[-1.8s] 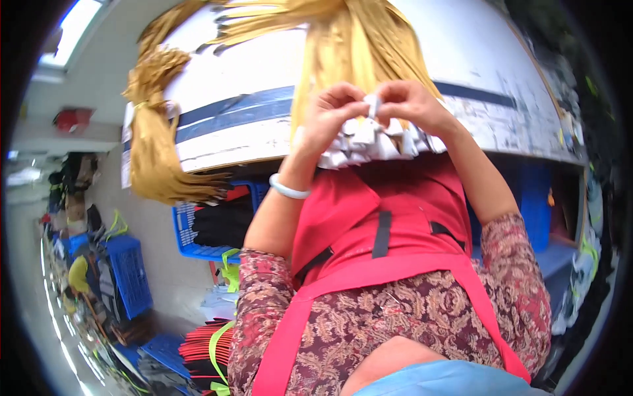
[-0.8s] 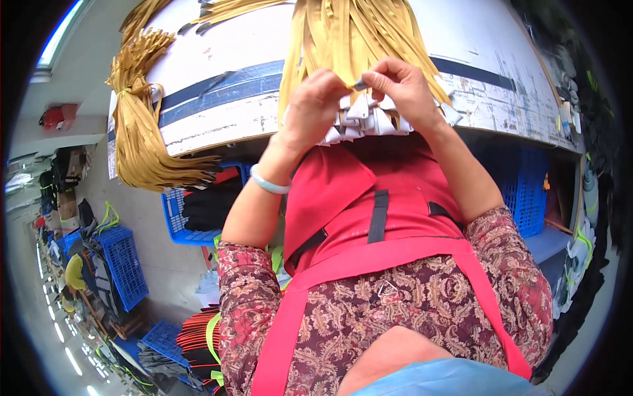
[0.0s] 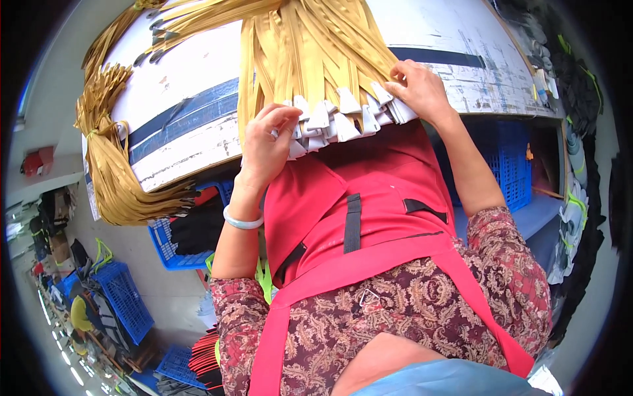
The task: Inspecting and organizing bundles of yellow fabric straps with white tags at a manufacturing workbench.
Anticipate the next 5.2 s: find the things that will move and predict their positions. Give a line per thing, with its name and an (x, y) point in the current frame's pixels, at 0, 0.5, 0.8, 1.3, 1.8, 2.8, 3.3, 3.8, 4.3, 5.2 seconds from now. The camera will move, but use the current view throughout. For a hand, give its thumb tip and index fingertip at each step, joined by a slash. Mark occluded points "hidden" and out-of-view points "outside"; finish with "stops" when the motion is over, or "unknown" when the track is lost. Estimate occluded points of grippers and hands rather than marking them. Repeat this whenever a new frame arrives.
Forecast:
yellow strap with white-grey end tab: hidden (357, 44) (361, 48) (337, 40) (311, 28) (304, 34) (298, 40) (297, 37) (296, 38) (213, 20)
left hand: (296, 121)/(300, 115) (344, 118)/(349, 114) (351, 124)/(356, 121) (353, 95)/(355, 69) (326, 99)/(326, 91) (303, 93)/(302, 86) (312, 104)/(304, 96) (288, 89)/(287, 84) (296, 98)/(298, 95) (213, 108)/(214, 99)
right hand: (391, 79)/(395, 76) (399, 72)/(398, 78) (417, 88)/(418, 76) (369, 95)/(358, 78) (338, 80)/(344, 78) (318, 102)/(316, 98) (317, 97)/(318, 96) (315, 88)/(312, 83) (316, 81)/(308, 84) (408, 78)/(411, 77)

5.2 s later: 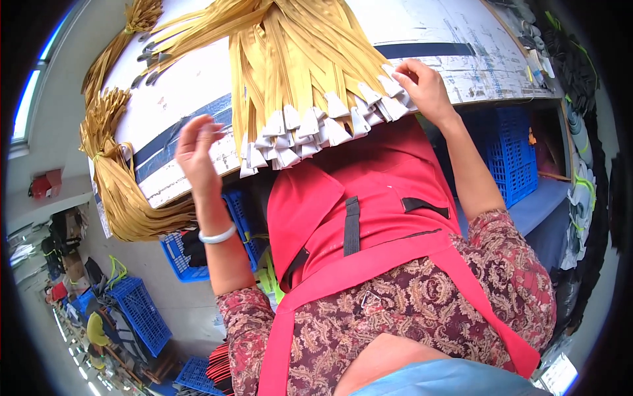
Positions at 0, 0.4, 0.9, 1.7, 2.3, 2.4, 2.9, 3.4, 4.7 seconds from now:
yellow strap with white-grey end tab: (351, 42) (348, 29) (313, 25) (282, 22) (278, 27) (286, 26) (299, 41) (178, 15) hidden
left hand: (208, 125)/(208, 116) (291, 120)/(293, 111) (337, 82)/(334, 76) (291, 72)/(291, 68) (298, 80)/(295, 79) (303, 86)/(301, 76) (296, 95)/(293, 95) (153, 127)/(150, 121) (332, 73)/(327, 69)
right hand: (394, 75)/(398, 74) (390, 67)/(398, 69) (359, 71)/(352, 65) (313, 82)/(306, 80) (310, 67)/(313, 65) (320, 63)/(315, 60) (304, 86)/(307, 86) (407, 79)/(411, 81) (338, 59)/(340, 60)

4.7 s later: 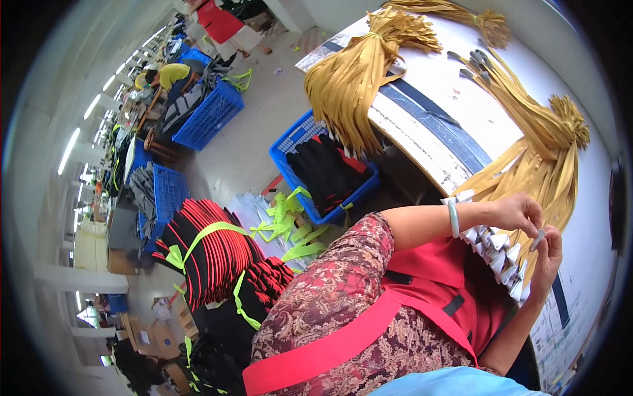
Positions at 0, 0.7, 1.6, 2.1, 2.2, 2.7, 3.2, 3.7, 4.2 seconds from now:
yellow strap with white-grey end tab: (554, 188) (549, 184) (548, 181) (539, 193) (539, 192) (522, 105) hidden hidden hidden
left hand: (534, 238)/(535, 233) (535, 234)/(536, 230) (521, 223)/(520, 222) (504, 241)/(507, 237) (506, 240)/(509, 238) (508, 81)/(511, 80) (517, 196)/(522, 197) (525, 255)/(528, 255) (523, 258)/(525, 255)
right hand: (544, 237)/(542, 237) (537, 239)/(538, 237) (536, 225)/(535, 223) (527, 238)/(524, 243) (529, 238)/(526, 242) (539, 249)/(537, 248) (543, 265)/(545, 263) (539, 275)/(543, 264) (524, 266)/(523, 261)

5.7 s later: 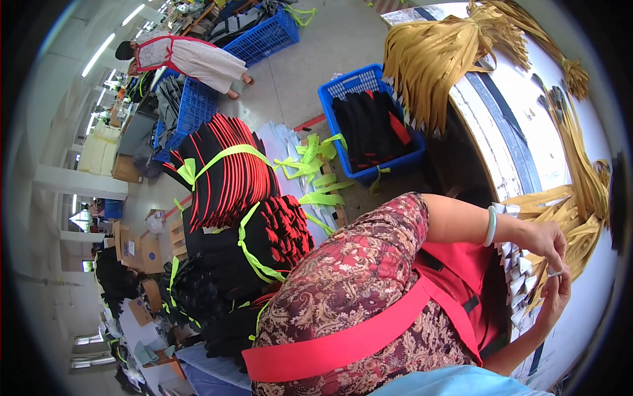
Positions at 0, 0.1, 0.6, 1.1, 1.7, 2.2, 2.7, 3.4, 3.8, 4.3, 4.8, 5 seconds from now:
yellow strap with white-grey end tab: (576, 243) (575, 243) (579, 241) (575, 233) (557, 240) (571, 155) hidden hidden hidden hidden hidden hidden
yellow strap with white-grey end tab: hidden hidden hidden hidden hidden (568, 250) (566, 247) (567, 249) (573, 225) (577, 230) (579, 225) (577, 221)
left hand: (557, 272)/(555, 265) (555, 276)/(554, 268) (551, 269)/(554, 267) (546, 267)/(545, 261) (530, 267)/(527, 260) (523, 53)/(516, 45) (527, 210)/(530, 210) (537, 277)/(538, 281) (548, 270)/(549, 265) (554, 268)/(557, 262) (551, 255)/(554, 246) (557, 241)/(559, 239)
right hand: (556, 273)/(554, 271) (557, 274)/(556, 273) (564, 265)/(565, 262) (561, 270)/(558, 267) (543, 270)/(538, 270) (526, 300)/(520, 299) (540, 288)/(544, 280) (544, 288)/(546, 285) (552, 265)/(551, 267) (562, 264)/(558, 268) (557, 255)/(558, 257) (556, 251)/(557, 251)

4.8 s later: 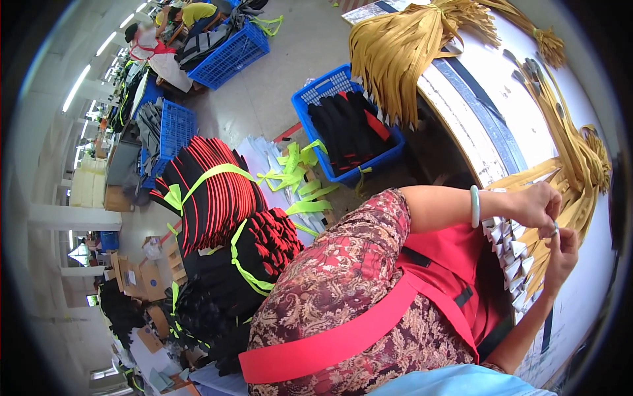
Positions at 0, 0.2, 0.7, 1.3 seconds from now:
yellow strap with white-grey end tab: (572, 198) (570, 194) (556, 207) (568, 149)
left hand: (546, 234)/(548, 224) (551, 219)/(552, 217) (528, 232)/(527, 228) (519, 138)/(522, 139)
right hand: (552, 232)/(554, 234) (551, 228)/(552, 228) (546, 237)/(539, 240) (550, 299)/(546, 298)

